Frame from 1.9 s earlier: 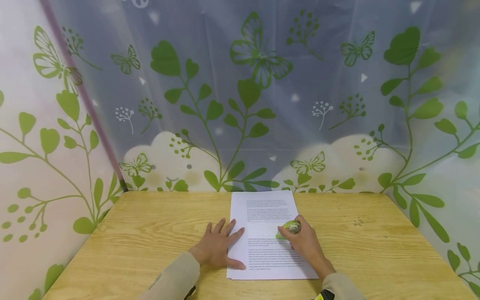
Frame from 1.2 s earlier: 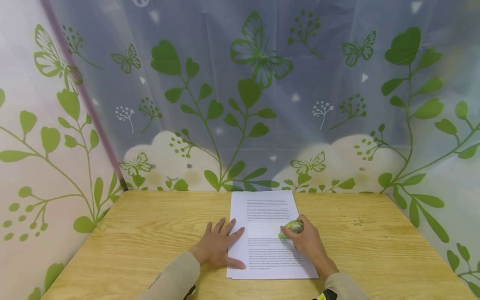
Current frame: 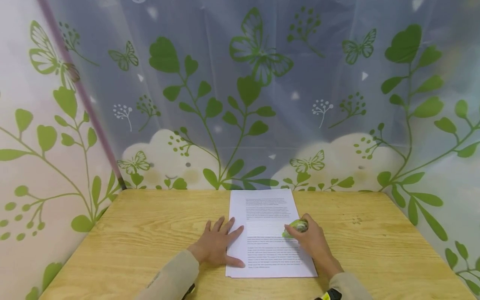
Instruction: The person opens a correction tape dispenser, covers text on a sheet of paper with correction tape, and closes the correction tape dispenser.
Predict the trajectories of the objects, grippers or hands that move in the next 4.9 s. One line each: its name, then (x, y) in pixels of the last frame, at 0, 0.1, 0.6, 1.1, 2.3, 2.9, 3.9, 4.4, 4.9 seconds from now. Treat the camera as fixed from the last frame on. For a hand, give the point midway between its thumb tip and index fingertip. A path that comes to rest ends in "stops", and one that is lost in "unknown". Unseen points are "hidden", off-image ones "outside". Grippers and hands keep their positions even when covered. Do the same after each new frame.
green correction tape dispenser: (296, 227) (297, 228) (299, 228) (302, 227) (307, 227) (319, 225) (263, 226) (261, 227) (260, 228)
right hand: (289, 223) (290, 223) (292, 223) (294, 222) (300, 223) (314, 216) (259, 219) (255, 220) (254, 222)

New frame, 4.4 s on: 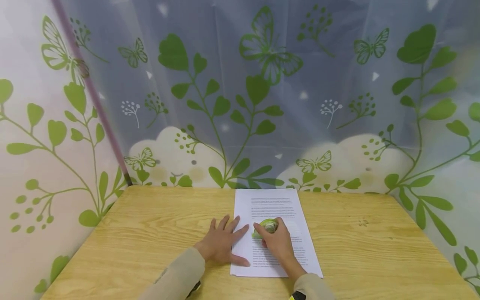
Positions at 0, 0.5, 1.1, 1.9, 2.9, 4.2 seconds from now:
green correction tape dispenser: (266, 227) (265, 227) (267, 227) (272, 227) (278, 228) (290, 228)
right hand: (261, 220) (259, 221) (261, 222) (266, 223) (272, 223) (283, 224)

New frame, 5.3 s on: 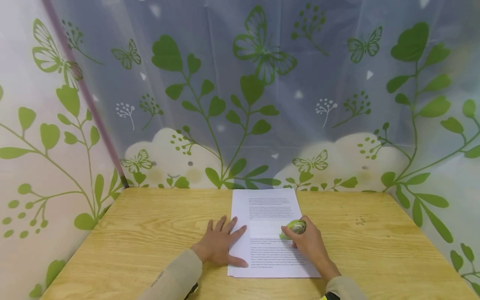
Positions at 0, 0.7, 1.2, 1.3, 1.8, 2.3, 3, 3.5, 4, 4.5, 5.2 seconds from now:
green correction tape dispenser: (294, 228) (301, 229) (305, 229) (305, 229) (309, 228) (308, 228) (306, 229) (305, 229) (304, 229) (308, 229) (312, 228)
right hand: (286, 224) (293, 224) (296, 224) (296, 224) (302, 219) (299, 221) (297, 221) (296, 221) (296, 222) (299, 223) (303, 224)

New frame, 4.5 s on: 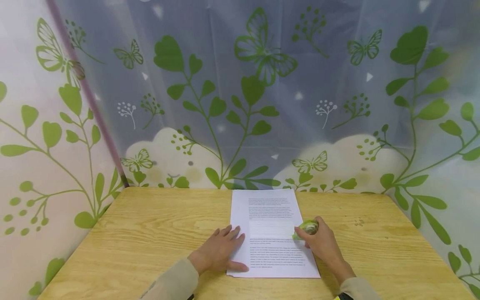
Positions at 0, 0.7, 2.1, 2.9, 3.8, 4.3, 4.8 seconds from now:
green correction tape dispenser: (307, 229) (311, 229) (266, 228) (264, 230) (263, 230) (265, 229) (268, 230)
right hand: (299, 223) (302, 224) (260, 221) (258, 223) (258, 224) (260, 224) (262, 224)

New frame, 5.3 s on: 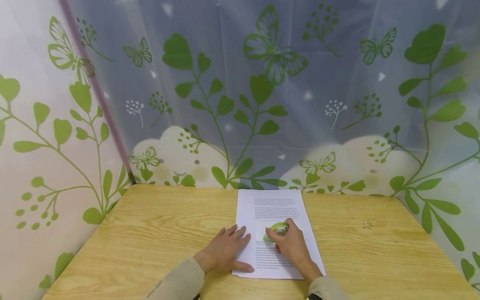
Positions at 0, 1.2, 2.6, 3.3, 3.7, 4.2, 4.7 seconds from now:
green correction tape dispenser: (277, 231) (287, 231) (295, 231) (300, 232) (302, 232) (304, 232) (308, 232)
right hand: (271, 225) (281, 226) (288, 226) (293, 227) (294, 227) (297, 226) (300, 226)

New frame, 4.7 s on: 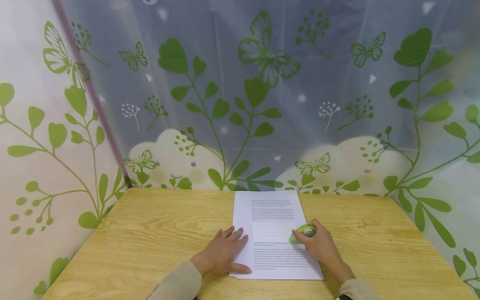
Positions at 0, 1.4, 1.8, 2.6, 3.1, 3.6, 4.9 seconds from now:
green correction tape dispenser: (304, 232) (315, 233) (317, 232) (321, 232) (319, 232) (315, 232) (315, 231)
right hand: (296, 226) (306, 227) (308, 228) (313, 223) (309, 223) (307, 226) (309, 219)

